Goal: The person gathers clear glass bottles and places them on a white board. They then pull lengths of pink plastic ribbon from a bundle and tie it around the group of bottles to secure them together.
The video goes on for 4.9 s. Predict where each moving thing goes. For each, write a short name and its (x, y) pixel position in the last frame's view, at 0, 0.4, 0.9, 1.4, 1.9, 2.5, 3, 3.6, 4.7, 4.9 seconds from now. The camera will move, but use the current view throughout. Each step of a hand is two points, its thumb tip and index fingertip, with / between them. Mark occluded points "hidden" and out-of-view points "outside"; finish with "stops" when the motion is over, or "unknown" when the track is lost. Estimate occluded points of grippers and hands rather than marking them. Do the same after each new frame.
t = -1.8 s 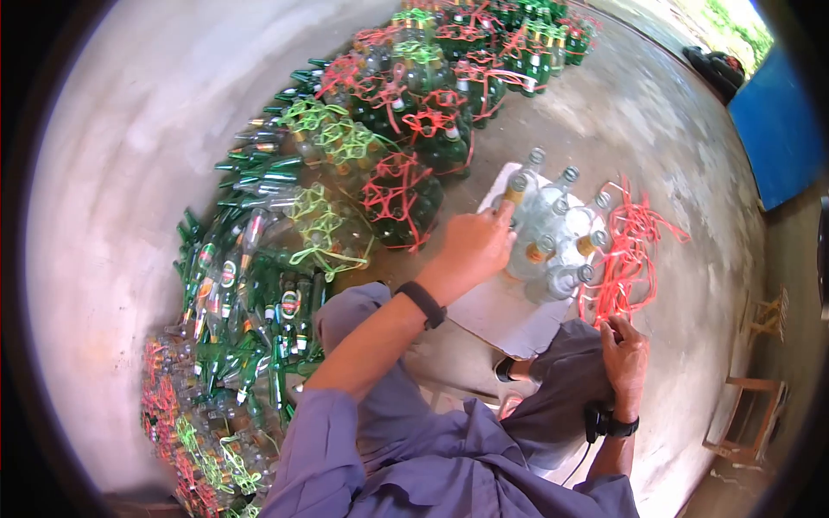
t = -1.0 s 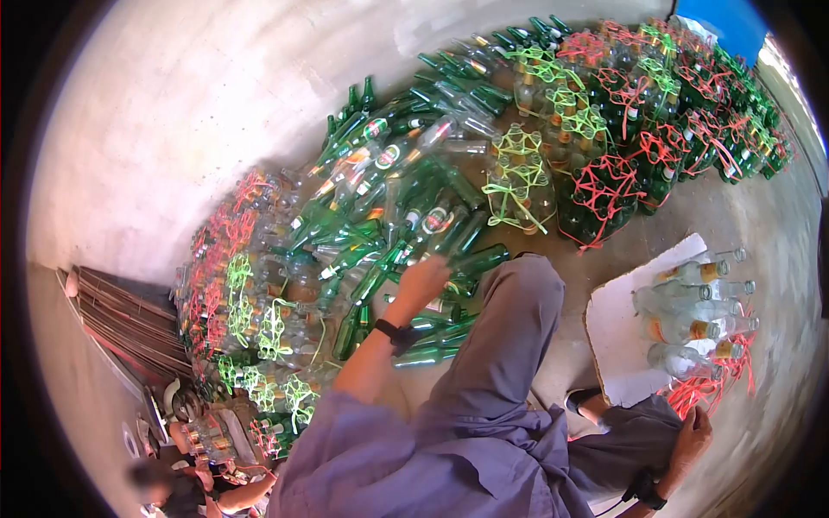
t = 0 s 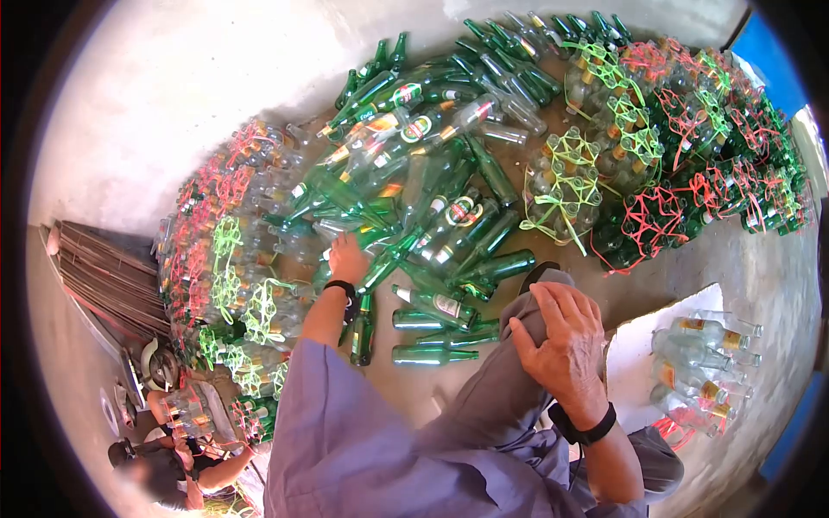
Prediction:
green glass bottle: (342, 198) (342, 198) (354, 212) (386, 201) (393, 204) (395, 245) (416, 261) (420, 251) stops
left hand: (360, 256)/(352, 237) (362, 256)/(352, 231) (369, 256)/(359, 238) (391, 244)/(369, 235) (414, 238)/(388, 238) (397, 292)/(396, 283) (388, 296)/(387, 280) (361, 247)/(354, 243) (334, 236)/(330, 233) (327, 230)/(322, 223)
right hand: (523, 324)/(541, 289) (520, 312)/(532, 284) (519, 308)/(531, 281) (521, 309)/(533, 282) (529, 309)/(540, 284) (528, 313)/(539, 288) (525, 310)/(535, 287) (508, 304)/(518, 279) (487, 294)/(493, 267) (494, 295)/(500, 270)

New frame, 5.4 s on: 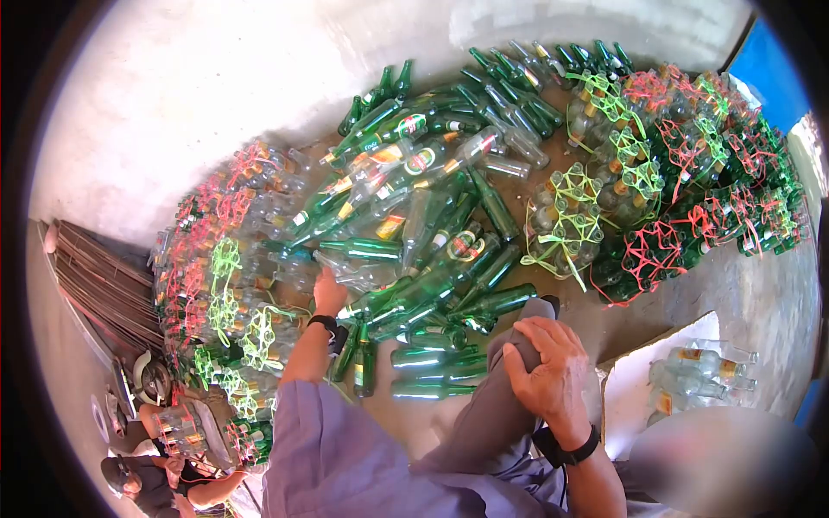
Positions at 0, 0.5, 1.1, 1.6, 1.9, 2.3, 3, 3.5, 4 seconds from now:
small clear glass bottle: (345, 271) (341, 279) (382, 292) (609, 354) (662, 460) (651, 498) outside outside outside
left hand: (338, 284)/(330, 272) (362, 289)/(351, 278) (357, 280)/(348, 265) (590, 363)/(604, 344) (668, 480)/(688, 471) outside/(675, 512) (641, 427)/(651, 416) stops
right hand: (515, 349)/(525, 328) (526, 358)/(538, 338) (537, 382)/(561, 356) (571, 455)/(612, 420) (637, 486)/(680, 470) (642, 503)/(670, 492) outside outside outside

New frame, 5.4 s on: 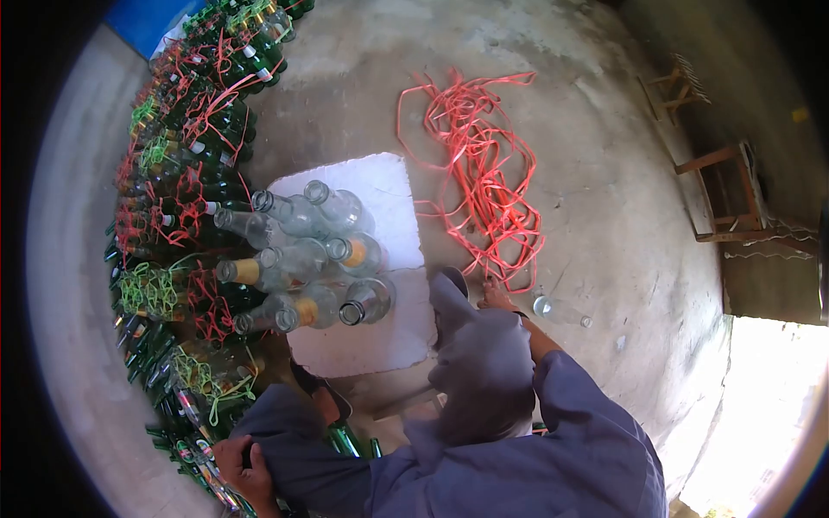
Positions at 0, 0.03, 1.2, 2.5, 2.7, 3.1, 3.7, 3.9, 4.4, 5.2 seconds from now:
length of pink plastic ribbon: (494, 265) (493, 266) (601, 277) (345, 454) (318, 452) (340, 406) (333, 476) (345, 474) (326, 455) (344, 458)
left hand: (256, 447)/(247, 444) (255, 447)/(247, 443) (270, 468)/(261, 465) (319, 499)/(332, 492) (276, 493)/(290, 490) unknown
right hand: (479, 301)/(484, 289) (479, 301)/(484, 289) (667, 277)/(650, 270) (363, 476)/(350, 463) (398, 448)/(385, 442) (619, 300)/(592, 288) (369, 433)/(356, 427) (377, 421)/(366, 407) (426, 393)/(410, 392) (424, 395)/(409, 389)

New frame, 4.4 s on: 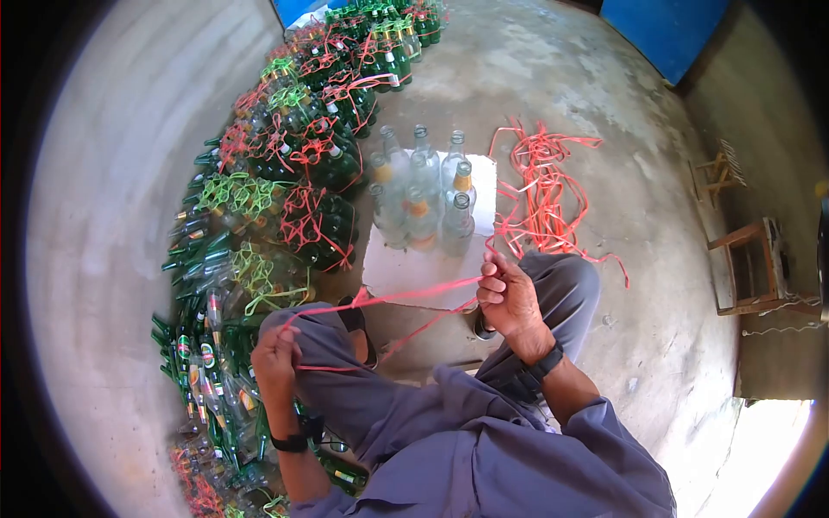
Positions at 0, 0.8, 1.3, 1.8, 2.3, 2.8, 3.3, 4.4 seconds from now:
length of pink plastic ribbon: (395, 297) (407, 306) (414, 327) (409, 293) (364, 308) (360, 229) (366, 232) (407, 316)
left hand: (302, 344)/(301, 334) (337, 336)/(343, 330) (370, 340)/(364, 309) (376, 331)/(389, 325) (278, 302)/(292, 306) (181, 245)/(189, 246) (170, 223)/(177, 221) (356, 319)/(359, 320)
right hand: (495, 259)/(483, 259) (492, 265)/(480, 264) (423, 328)/(417, 330) (430, 362)/(424, 341) (455, 336)/(451, 331) (568, 231)/(564, 227) (568, 253)/(561, 251) (462, 318)/(466, 315)

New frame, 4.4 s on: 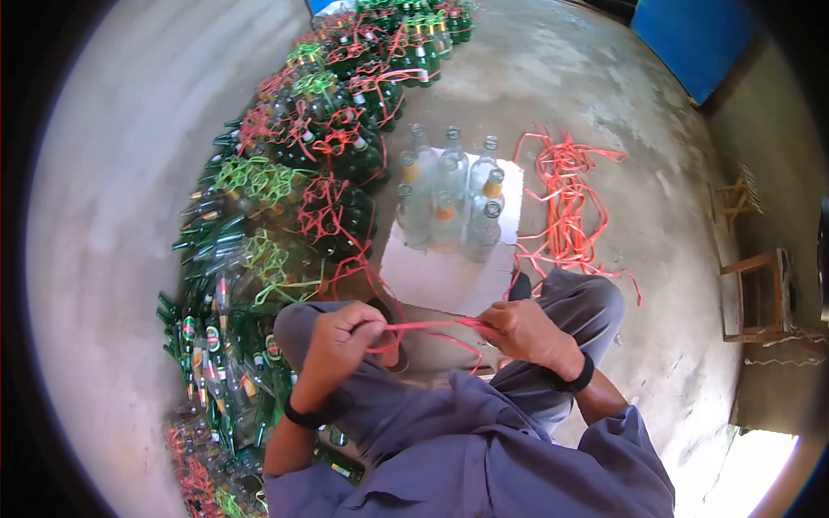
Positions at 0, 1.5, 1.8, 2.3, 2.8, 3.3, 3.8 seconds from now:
length of pink plastic ribbon: (430, 325) (425, 280) (409, 245) (408, 232) (410, 79) (397, 236) (418, 274)
left hand: (378, 326)/(381, 326) (302, 286)/(310, 293) (189, 269)/(201, 266) (194, 224)/(204, 215) (336, 197)/(344, 199) (395, 265)/(403, 272) (427, 308)/(428, 317)
right hand: (484, 330)/(488, 327) (529, 290)/(528, 285) (595, 243)/(594, 238) (606, 212)/(604, 220) (525, 152)/(524, 166) (516, 205)/(515, 217) (487, 275)/(491, 284)

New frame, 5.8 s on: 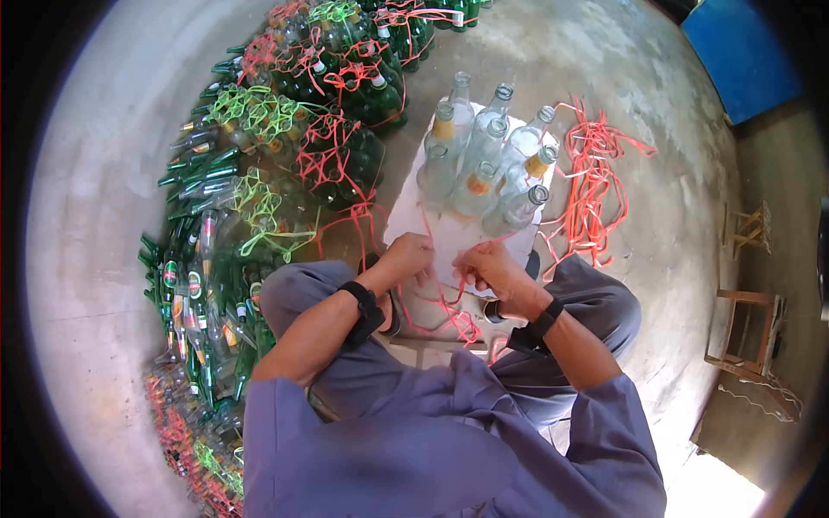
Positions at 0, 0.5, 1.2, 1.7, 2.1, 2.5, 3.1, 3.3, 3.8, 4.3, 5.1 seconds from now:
length of pink plastic ribbon: (453, 285) (440, 245) (443, 256) (430, 243) (431, 243) (434, 237) (441, 236) (439, 233) (442, 241) (437, 237) (436, 237)
left hand: (434, 257)/(435, 262) (442, 252)/(447, 257) (441, 255)/(443, 260) (427, 230)/(425, 234) (430, 233)/(429, 237) (436, 236)/(436, 240) (438, 241)/(441, 244) (435, 243)/(441, 247) (431, 245)/(432, 245) (418, 237)/(422, 236) (425, 223)/(426, 217)
right hand: (463, 259)/(461, 270) (459, 230)/(450, 229) (444, 258)/(437, 274) (445, 310)/(439, 304) (442, 258)/(438, 252) (437, 245)/(428, 236) (442, 237)/(437, 248) (441, 242)/(443, 253) (443, 244)/(439, 252) (448, 241)/(440, 246) (440, 242)/(435, 249)

